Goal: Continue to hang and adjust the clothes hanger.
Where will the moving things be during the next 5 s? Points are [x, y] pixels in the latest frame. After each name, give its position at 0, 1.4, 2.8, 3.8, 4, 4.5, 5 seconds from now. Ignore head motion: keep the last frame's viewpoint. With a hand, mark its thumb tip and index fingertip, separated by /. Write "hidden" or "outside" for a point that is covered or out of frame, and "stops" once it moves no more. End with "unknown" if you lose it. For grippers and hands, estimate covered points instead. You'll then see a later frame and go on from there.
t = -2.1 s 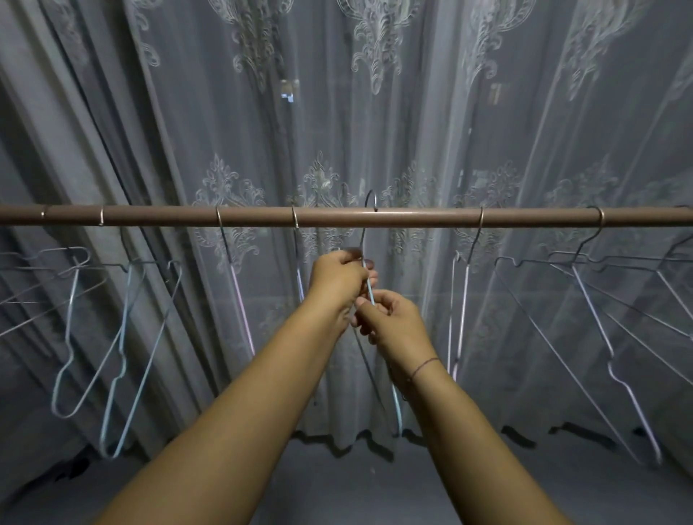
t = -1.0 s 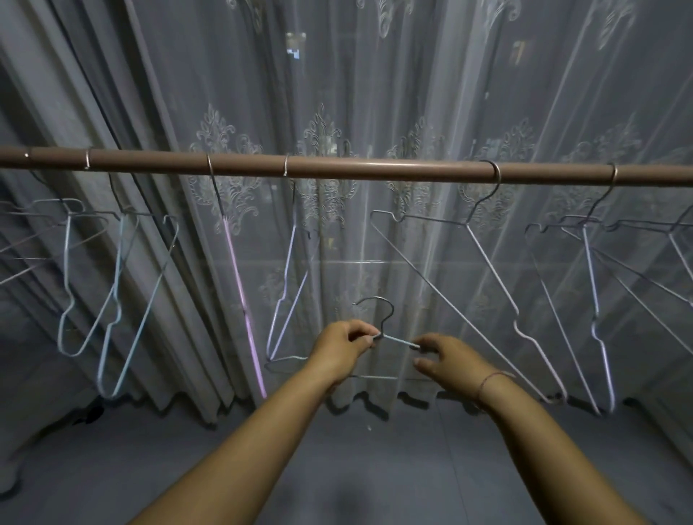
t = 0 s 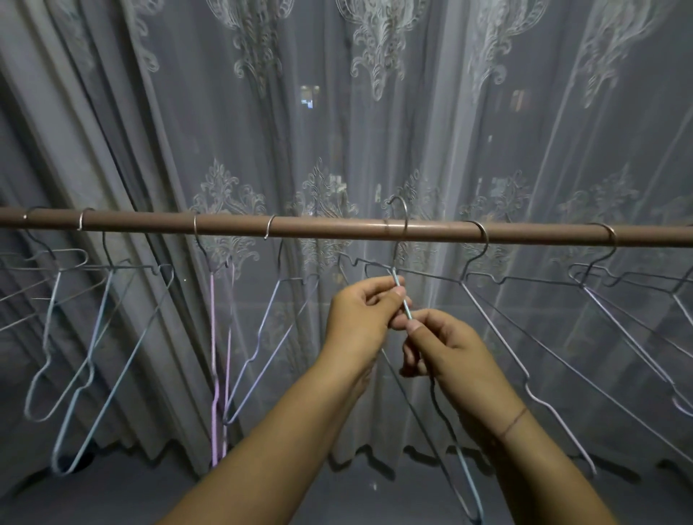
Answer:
mint green wire hanger: [417, 363] [397, 340] stops
small lavender wire hanger: [271, 330] [263, 341] [273, 354] [315, 368] [325, 353] [323, 336] [329, 331]
left hand: [401, 290]/[407, 277] [284, 284]/[287, 288] [232, 356]/[248, 360] [299, 347]/[294, 341] [326, 341]/[330, 333] [321, 303]/[327, 295] [282, 303]/[285, 297]
right hand: [404, 320]/[389, 327] [259, 326]/[251, 339] [327, 342]/[322, 328] [347, 412]/[334, 390] [337, 398]/[329, 370] [325, 356]/[310, 335] [313, 353]/[319, 310]

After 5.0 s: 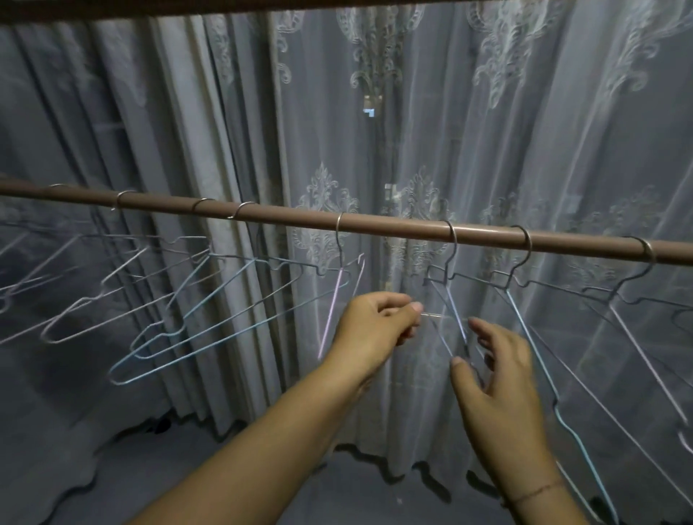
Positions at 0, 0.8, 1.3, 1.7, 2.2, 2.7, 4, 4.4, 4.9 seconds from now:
large light blue wire hanger: [227, 314] [178, 313] [220, 316] [242, 351] [269, 389] [276, 397] [298, 339] [313, 331] [313, 331]
left hand: [417, 304]/[414, 299] [221, 279]/[233, 279] [264, 260]/[277, 257] [269, 313]/[279, 310] [241, 377]/[257, 375] [262, 367]/[254, 353] [274, 290]/[282, 279] [112, 232]/[114, 220] [127, 262]/[133, 267]
right hand: [453, 357]/[460, 316] [193, 312]/[203, 303] [240, 283]/[240, 276] [290, 321]/[289, 315] [297, 381]/[302, 363] [298, 410]/[288, 416] [278, 325]/[281, 303] [147, 283]/[154, 247] [86, 289]/[95, 291]

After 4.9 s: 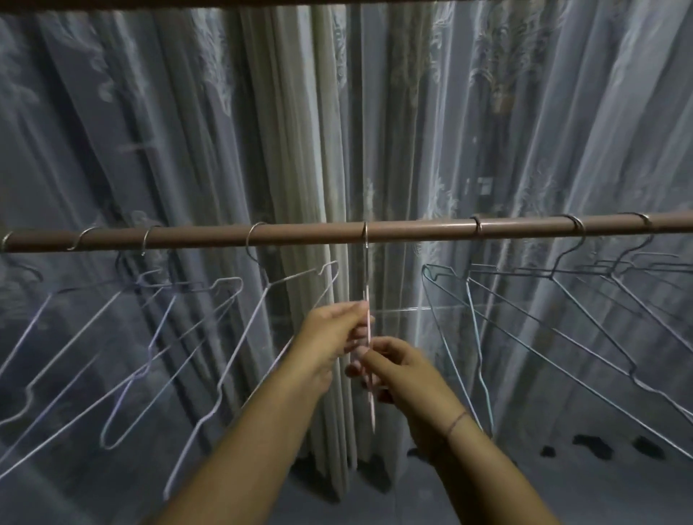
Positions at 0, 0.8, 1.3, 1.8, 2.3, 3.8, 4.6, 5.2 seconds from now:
small pale pink wire hanger: [369, 352] [361, 371] [350, 393] [383, 378] [418, 337] [389, 336] stops
small periwinkle wire hanger: [162, 352] [162, 352] [162, 352] [162, 352] [162, 352] [162, 352] [187, 325] [178, 383]
left hand: [364, 304]/[373, 309] [356, 357]/[364, 352] [329, 362]/[347, 363] [401, 360]/[410, 362] [443, 320]/[449, 310] [110, 305]/[134, 289] [190, 281]/[199, 274] [190, 365]/[198, 353]
right hand: [357, 348]/[349, 348] [393, 351]/[390, 339] [403, 393]/[394, 390] [431, 411]/[414, 404] [464, 376]/[451, 373] [116, 358]/[134, 320] [192, 306]/[183, 319] [229, 345]/[238, 327]

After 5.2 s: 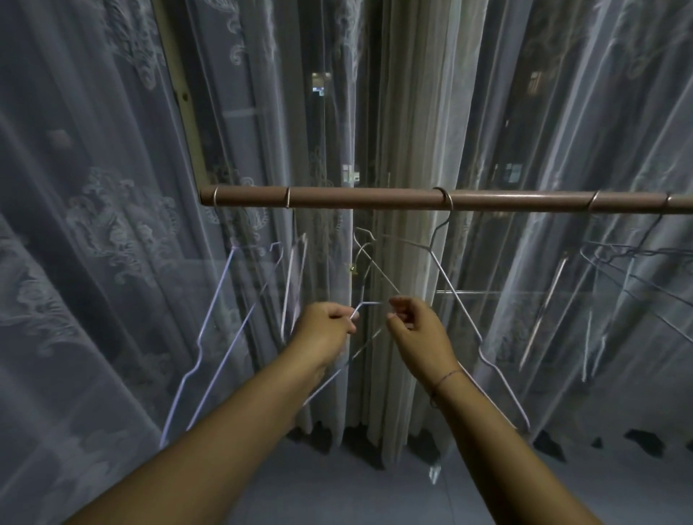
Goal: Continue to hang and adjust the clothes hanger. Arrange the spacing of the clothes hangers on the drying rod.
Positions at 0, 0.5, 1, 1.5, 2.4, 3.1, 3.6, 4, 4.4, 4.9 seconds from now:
small periwinkle wire hanger: [349, 341] [355, 377] [392, 357] [409, 313] [339, 304] stops
pale pink wire hanger: [295, 298] [295, 298] [295, 298] [295, 298] [270, 324] [269, 326] [284, 399] [299, 409] [315, 371] [297, 317]
left hand: [350, 326]/[363, 315] [330, 355]/[350, 355] [381, 326]/[375, 321] [404, 274]/[405, 262] [276, 276]/[282, 264] [294, 286]/[308, 276] [260, 391]/[274, 397] [276, 370]/[276, 362] [330, 315]/[336, 301] [307, 245]/[315, 237]
right hand: [388, 309]/[389, 294] [389, 370]/[382, 367] [420, 380]/[401, 367] [412, 313]/[395, 287] [275, 349]/[289, 302] [309, 313]/[315, 290] [315, 376]/[307, 369] [332, 413]/[312, 428] [317, 356]/[291, 356] [293, 273]/[266, 274]

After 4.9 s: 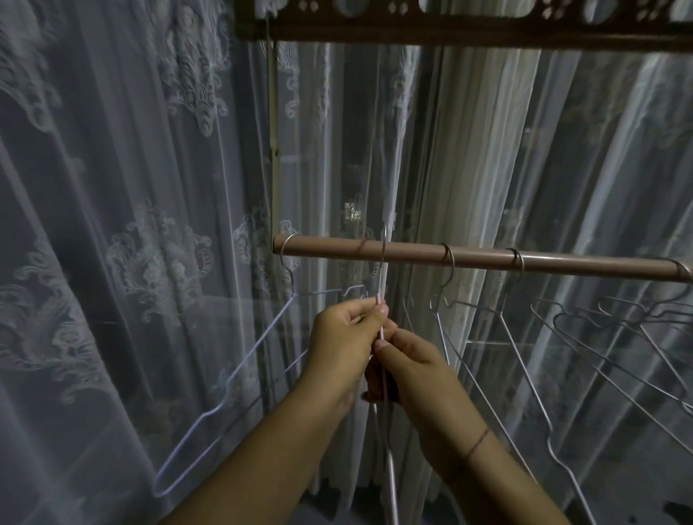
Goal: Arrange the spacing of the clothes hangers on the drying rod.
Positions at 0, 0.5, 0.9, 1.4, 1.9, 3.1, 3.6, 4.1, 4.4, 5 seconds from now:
small pale pink wire hanger: [633, 363] [633, 363] [633, 363] [633, 363] [633, 363] [633, 363] [633, 363] [633, 363] [633, 363] [643, 392]
small periwinkle wire hanger: [439, 341] [439, 341] [439, 341] [439, 341] [439, 341] [495, 369] [463, 365] stops
pale pink wire hanger: [383, 384] [380, 376] [366, 386] [361, 382] [351, 373] stops
violet wire hanger: [265, 363] [265, 363] [272, 397] [265, 388] [264, 368] stops
pale lilac wire hanger: [509, 390] [509, 390] [509, 390] [509, 390] [509, 390] [566, 383] [572, 402] [588, 388] stops
left hand: [384, 302]/[386, 292] [289, 297]/[287, 282] [291, 334]/[305, 340] [281, 326]/[289, 332] [417, 322]/[411, 290] [493, 339]/[499, 334] [495, 333]/[447, 306] outside outside/[645, 333] [667, 355]/[687, 356]
right hand: [375, 333]/[351, 334] [373, 344]/[362, 341] [364, 327]/[350, 335] [353, 327]/[337, 335] [499, 331]/[502, 306] [542, 347]/[536, 353] [568, 351]/[561, 354] outside outside outside

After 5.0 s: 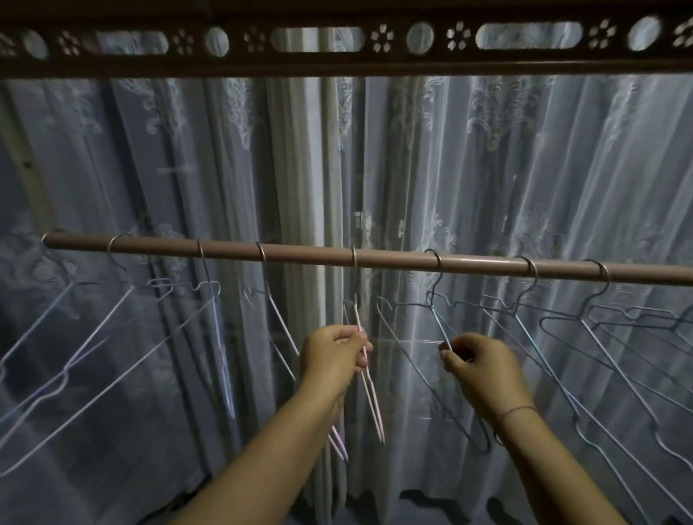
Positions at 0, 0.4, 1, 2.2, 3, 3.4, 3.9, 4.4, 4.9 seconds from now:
small lavender wire hanger: [686, 376] [686, 376] [686, 376] [686, 376] [684, 384] outside outside outside outside
large light blue wire hanger: [536, 384] [536, 384] [536, 384] [540, 397] [512, 385] [512, 385] [512, 385] [512, 385] hidden
small pale pink wire hanger: [366, 368] [350, 369] [332, 352] [332, 352] hidden hidden hidden hidden hidden
small light blue wire hanger: [442, 363] [427, 360] [435, 362] [435, 362] [435, 362] [435, 362] [435, 362] hidden hidden
bright pink wire hanger: [601, 384] [601, 384] [601, 384] [649, 403] [648, 389] stops
left hand: [361, 332]/[369, 332] [345, 334]/[351, 331] [443, 326]/[435, 306] [562, 358]/[537, 344] outside/[671, 325] outside outside outside outside
right hand: [441, 349]/[440, 355] [428, 347]/[425, 353] [532, 341]/[530, 332] [636, 368]/[631, 379] outside outside outside outside outside

